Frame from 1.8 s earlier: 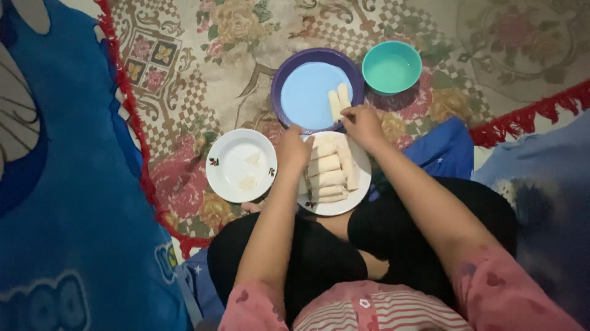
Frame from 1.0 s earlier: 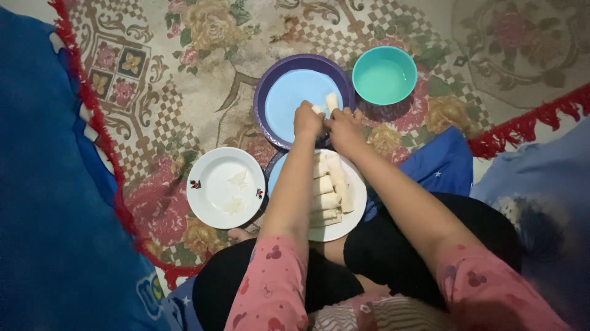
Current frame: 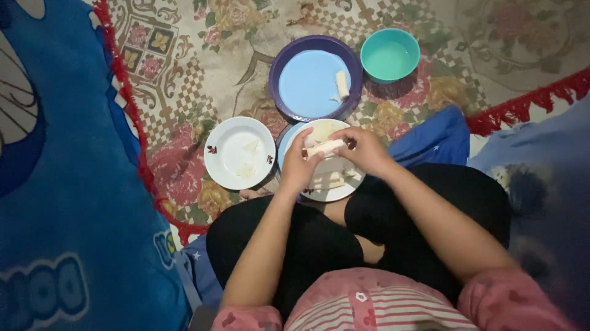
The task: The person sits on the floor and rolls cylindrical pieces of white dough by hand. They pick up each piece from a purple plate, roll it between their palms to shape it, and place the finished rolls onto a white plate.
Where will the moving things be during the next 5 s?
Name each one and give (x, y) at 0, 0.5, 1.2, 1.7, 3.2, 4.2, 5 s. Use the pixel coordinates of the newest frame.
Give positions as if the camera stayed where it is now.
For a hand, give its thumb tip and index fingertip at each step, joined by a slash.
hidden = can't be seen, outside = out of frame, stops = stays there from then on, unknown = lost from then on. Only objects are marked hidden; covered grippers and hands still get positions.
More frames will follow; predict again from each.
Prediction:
white dough roll: (325, 147) (325, 149) (329, 142) (327, 139) (353, 152) stops
left hand: (324, 151)/(311, 126) (320, 155)/(316, 129) (327, 146)/(323, 136) (324, 140)/(322, 135) (354, 159)/(352, 135) (347, 141)/(343, 134) (338, 95)/(333, 94)
right hand: (335, 152)/(331, 137) (335, 152)/(330, 143) (334, 135)/(333, 127) (336, 127)/(336, 115) (347, 139)/(346, 133) (352, 121)/(352, 116) (337, 84)/(339, 75)

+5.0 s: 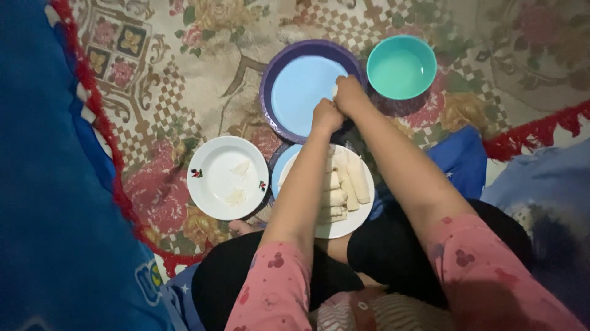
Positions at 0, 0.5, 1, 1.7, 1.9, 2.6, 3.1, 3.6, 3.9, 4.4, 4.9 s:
white dough roll: (336, 93) (330, 96) (319, 183) (321, 203) (327, 208) (322, 200) (317, 195) (327, 175) (322, 177) (310, 185) (311, 192)
left hand: (339, 112)/(333, 109) (335, 110)/(320, 99) (309, 195)/(309, 175) (307, 208)/(305, 197) (326, 227)/(322, 209) (318, 205)/(311, 194) (309, 197)/(306, 190) (307, 188)/(306, 184) (323, 186)/(314, 174) (319, 185)/(304, 174) (323, 192)/(307, 174)
right hand: (337, 96)/(339, 86) (333, 91)/(336, 78) (323, 181)/(321, 164) (336, 205)/(335, 199) (338, 208)/(339, 202) (331, 199)/(329, 191) (328, 200)/(324, 186) (331, 180)/(331, 173) (326, 181)/(327, 173) (319, 190)/(313, 183) (320, 193)/(307, 179)

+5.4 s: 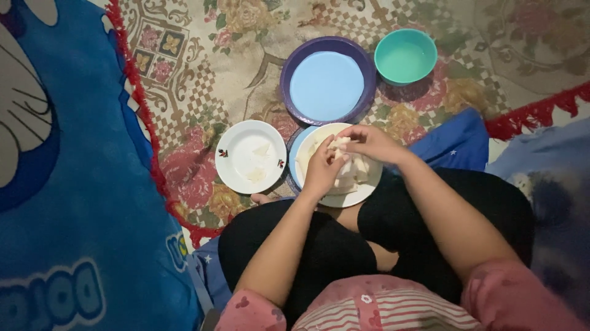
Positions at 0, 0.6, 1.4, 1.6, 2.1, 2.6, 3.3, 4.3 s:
white dough roll: (338, 146) (341, 146) (351, 153) (350, 155) (303, 159) (313, 167) (311, 168) hidden
left hand: (347, 158)/(332, 138) (350, 156)/(336, 147) (353, 164)/(338, 147) (355, 166)/(341, 153) (306, 175)/(287, 156) (313, 176)/(305, 164) (309, 163)/(299, 151) (327, 150)/(326, 141)
right hand: (340, 149)/(335, 137) (341, 147)/(341, 131) (354, 151)/(348, 144) (351, 151)/(348, 145) (298, 156)/(298, 146) (313, 161)/(311, 154) (355, 134)/(351, 127) (341, 147)/(340, 138)

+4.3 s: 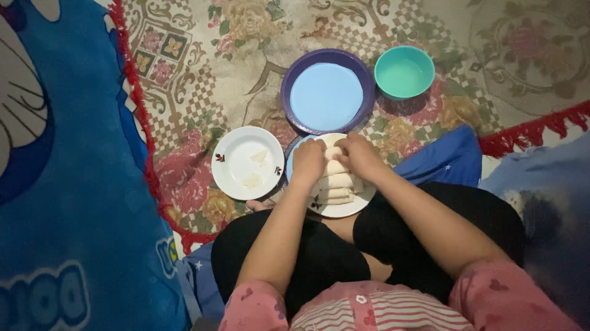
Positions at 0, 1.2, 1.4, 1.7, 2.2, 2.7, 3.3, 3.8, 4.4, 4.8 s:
white dough roll: (332, 152) (332, 138) (334, 136) (334, 133) (330, 110) (328, 121) stops
left hand: (323, 159)/(323, 150) (329, 141)/(331, 134) (332, 136)/(330, 129) (314, 131)/(317, 124) (317, 117)/(322, 109) (323, 124)/(321, 122) (322, 122)/(321, 121) (310, 116)/(310, 107) (321, 174)/(323, 161) (323, 175)/(325, 163)
right hand: (337, 156)/(336, 148) (335, 146)/(333, 132) (339, 143)/(337, 130) (338, 135)/(339, 125) (335, 113)/(333, 106) (337, 120)/(334, 117) (336, 122)/(336, 120) (338, 113)/(336, 109) (340, 168)/(337, 157) (341, 173)/(338, 163)

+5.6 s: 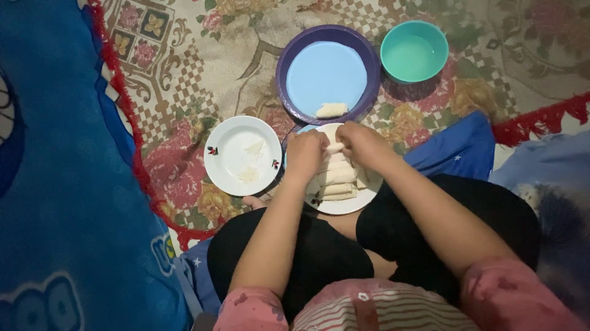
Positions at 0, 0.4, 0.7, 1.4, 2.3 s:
white dough roll: (334, 147) (334, 145) (340, 119) (331, 127) (327, 90)
left hand: (324, 154)/(326, 145) (324, 149)/(325, 146) (325, 130)/(322, 135) (332, 124)/(326, 125) (323, 95)/(313, 90)
right hand: (343, 151)/(339, 138) (342, 150)/(339, 143) (344, 129)/(346, 122) (338, 135)/(336, 125) (335, 89)/(336, 80)

